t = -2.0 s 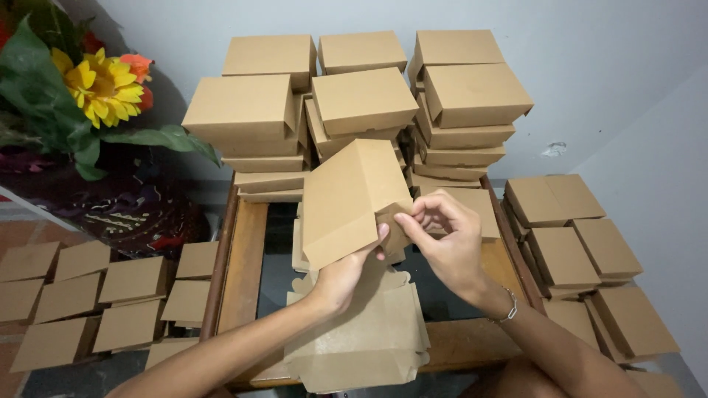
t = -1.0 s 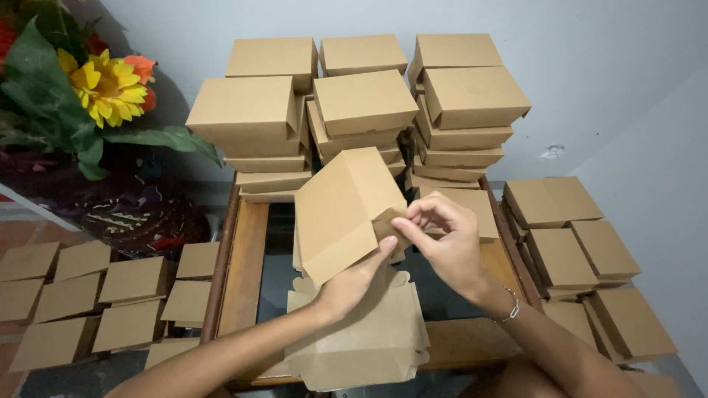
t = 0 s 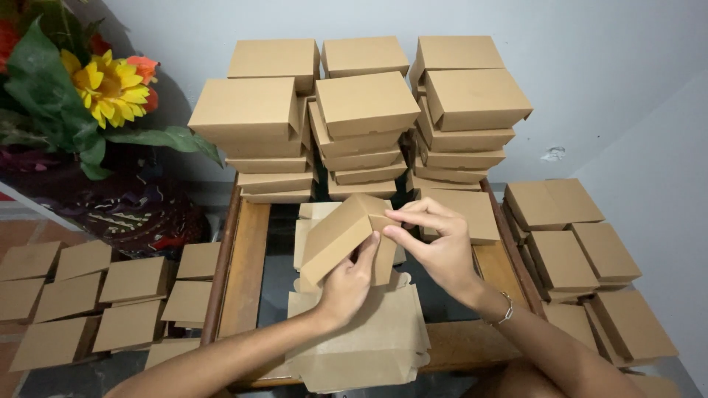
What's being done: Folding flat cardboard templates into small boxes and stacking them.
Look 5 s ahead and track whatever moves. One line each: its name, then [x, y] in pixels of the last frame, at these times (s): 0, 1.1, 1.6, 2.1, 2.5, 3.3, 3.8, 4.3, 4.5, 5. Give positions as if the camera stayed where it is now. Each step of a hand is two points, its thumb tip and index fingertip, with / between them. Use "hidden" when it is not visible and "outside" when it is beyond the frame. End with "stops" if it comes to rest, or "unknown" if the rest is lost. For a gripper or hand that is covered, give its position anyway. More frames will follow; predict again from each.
partly folded brown cardboard box: [352, 238] [354, 240] [353, 231] [361, 230] [360, 227] [371, 229] [366, 227] [349, 228] [347, 216] [338, 223]
left hand: [378, 242]/[382, 229] [382, 245]/[382, 220] [377, 237]/[389, 223] [382, 243]/[394, 228] [380, 235]/[391, 224] [387, 246]/[400, 237] [387, 244]/[398, 235] [384, 258]/[390, 257] [380, 262]/[382, 254] [385, 263]/[374, 255]
right hand: [384, 230]/[387, 212] [394, 224]/[393, 217] [393, 226]/[391, 211] [393, 225]/[393, 222] [398, 233]/[392, 218] [400, 230]/[403, 230] [399, 247]/[401, 227] [399, 276]/[396, 227] [402, 269]/[400, 223] [390, 267]/[383, 227]

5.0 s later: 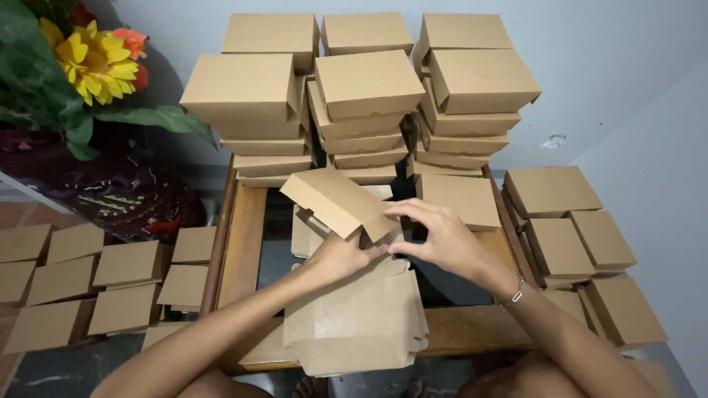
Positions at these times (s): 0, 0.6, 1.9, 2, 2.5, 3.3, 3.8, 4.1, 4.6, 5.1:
partly folded brown cardboard box: [337, 208] [344, 206] [341, 220] stops
left hand: [385, 249]/[374, 240] [387, 252]/[384, 231] [376, 214]/[379, 211] [375, 213]/[378, 213] [374, 215]/[377, 210] [377, 216]/[377, 213] stops
right hand: [390, 252]/[384, 212] [386, 235]/[383, 223] [398, 214]/[394, 201] [396, 216]/[393, 201] [395, 218]/[393, 204] [399, 212]/[393, 203] [398, 213]/[393, 204] [399, 215]/[393, 205] stops

